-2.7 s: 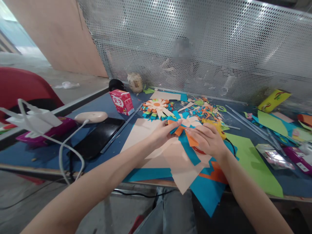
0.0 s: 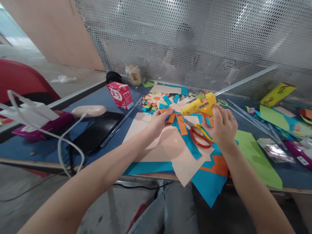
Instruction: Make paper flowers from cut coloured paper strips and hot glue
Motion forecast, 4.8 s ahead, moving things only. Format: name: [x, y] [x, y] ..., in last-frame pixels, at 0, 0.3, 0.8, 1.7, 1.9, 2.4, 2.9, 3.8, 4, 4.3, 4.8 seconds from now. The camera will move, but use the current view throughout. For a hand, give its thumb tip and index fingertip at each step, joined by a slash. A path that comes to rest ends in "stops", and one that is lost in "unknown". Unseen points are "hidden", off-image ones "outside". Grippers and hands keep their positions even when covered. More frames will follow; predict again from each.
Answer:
layered paper flower with blue and orange petals: [175, 109] [176, 109] [176, 110] [174, 108] [174, 108] [166, 103] [175, 108] [184, 112] stops
yellow hot glue gun: [201, 106] [200, 106] [199, 106] [200, 105] [201, 106] [207, 106] [219, 121] stops
left hand: [175, 110]/[171, 110] [173, 110]/[170, 110] [174, 110]/[171, 110] [172, 109]/[169, 109] [172, 109]/[168, 109] [166, 104]/[161, 105] [173, 109]/[168, 108] [184, 115]/[179, 114] [185, 117]/[180, 116] [186, 119]/[180, 116] [186, 116]/[180, 116]
right hand: [205, 118]/[210, 105] [205, 118]/[208, 105] [205, 117]/[207, 106] [209, 117]/[207, 107] [208, 117]/[206, 108] [208, 116]/[216, 107] [193, 125]/[192, 117] [189, 126]/[191, 128] stops

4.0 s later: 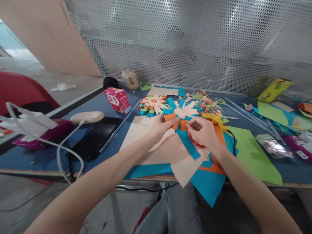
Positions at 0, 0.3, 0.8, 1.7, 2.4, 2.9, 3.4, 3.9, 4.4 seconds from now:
layered paper flower with blue and orange petals: [181, 114] [181, 114] [181, 114] [188, 111] [183, 120] [184, 129] [185, 131] [185, 129] [185, 127]
left hand: [181, 118]/[176, 117] [182, 120]/[177, 117] [182, 117]/[176, 118] [166, 102]/[176, 122] [179, 129]/[180, 111] [181, 140]/[181, 129] [181, 138]/[183, 134] [178, 132]/[183, 132] [177, 130]/[183, 128]
right hand: [187, 126]/[189, 129] [187, 126]/[189, 128] [187, 125]/[190, 128] [194, 117]/[203, 124] [188, 128]/[190, 132] [194, 127]/[188, 127] [197, 125]/[191, 126] [197, 124]/[194, 123] [197, 125]/[193, 123]

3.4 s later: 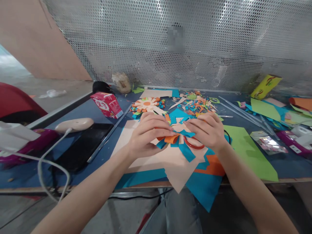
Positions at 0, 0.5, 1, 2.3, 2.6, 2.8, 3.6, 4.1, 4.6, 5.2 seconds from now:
layered paper flower with blue and orange petals: [177, 133] [177, 131] [176, 129] [171, 131] [171, 131] [172, 131] [177, 124] stops
left hand: [172, 141]/[174, 137] [170, 136]/[174, 135] [168, 133]/[173, 131] [161, 116]/[170, 111] [157, 112]/[169, 112] [153, 109]/[170, 114] [172, 129]/[174, 129] [173, 132]/[173, 124] [174, 133]/[173, 125] [174, 133]/[172, 126]
right hand: [189, 126]/[184, 128] [189, 125]/[186, 125] [190, 126]/[185, 125] [178, 133]/[193, 135] [178, 132]/[190, 136] [178, 132]/[187, 137] [186, 130]/[182, 124] stops

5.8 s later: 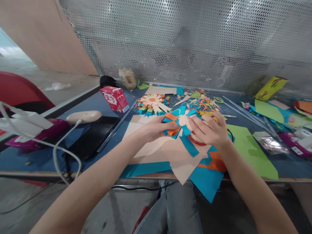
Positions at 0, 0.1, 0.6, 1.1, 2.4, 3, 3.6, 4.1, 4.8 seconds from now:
layered paper flower with blue and orange petals: [182, 122] [182, 121] [181, 120] [181, 120] [179, 124] [179, 124] [176, 127] [176, 128] [181, 121]
left hand: [180, 127]/[178, 123] [180, 127]/[178, 123] [171, 107]/[175, 118] [166, 107]/[162, 102] [176, 126]/[178, 123] [177, 127]/[179, 124] [177, 120]/[172, 124] [179, 121]/[172, 125] [162, 101]/[162, 99]
right hand: [190, 129]/[187, 122] [190, 129]/[186, 123] [195, 122]/[191, 118] [188, 123]/[199, 129] [192, 125]/[188, 125] [190, 127]/[188, 127] [183, 131]/[196, 134] [184, 130]/[199, 133] [188, 124]/[202, 128]

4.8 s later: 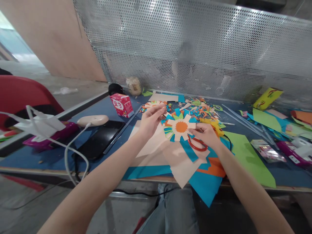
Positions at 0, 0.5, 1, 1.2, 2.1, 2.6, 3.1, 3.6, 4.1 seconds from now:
layered paper flower with blue and orange petals: [181, 127] [183, 124] [178, 132] stops
left hand: [165, 109]/[165, 107] [166, 111]/[163, 106] [170, 116]/[167, 107] [171, 115]/[168, 109] [178, 121]/[177, 116] [175, 114]/[178, 118] [166, 110]/[175, 114] [157, 106]/[169, 109] [162, 107]/[180, 114]
right hand: [188, 130]/[201, 134] [189, 127]/[202, 130] [187, 131]/[191, 134] [191, 127]/[191, 127] [179, 124]/[179, 122] [180, 122]/[179, 124] [191, 117]/[190, 119] [199, 113]/[199, 115] [187, 123]/[182, 120]

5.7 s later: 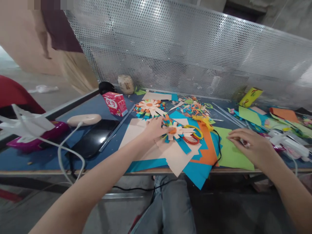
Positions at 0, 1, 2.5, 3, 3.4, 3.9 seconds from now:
layered paper flower with blue and orange petals: [173, 131] [174, 135] [174, 127] [174, 124] [176, 119] [175, 119]
right hand: [232, 139]/[228, 139] [247, 169]/[246, 167] [176, 125]/[178, 116] [174, 122]/[176, 114] [181, 123]/[176, 119] [176, 133]/[174, 134]

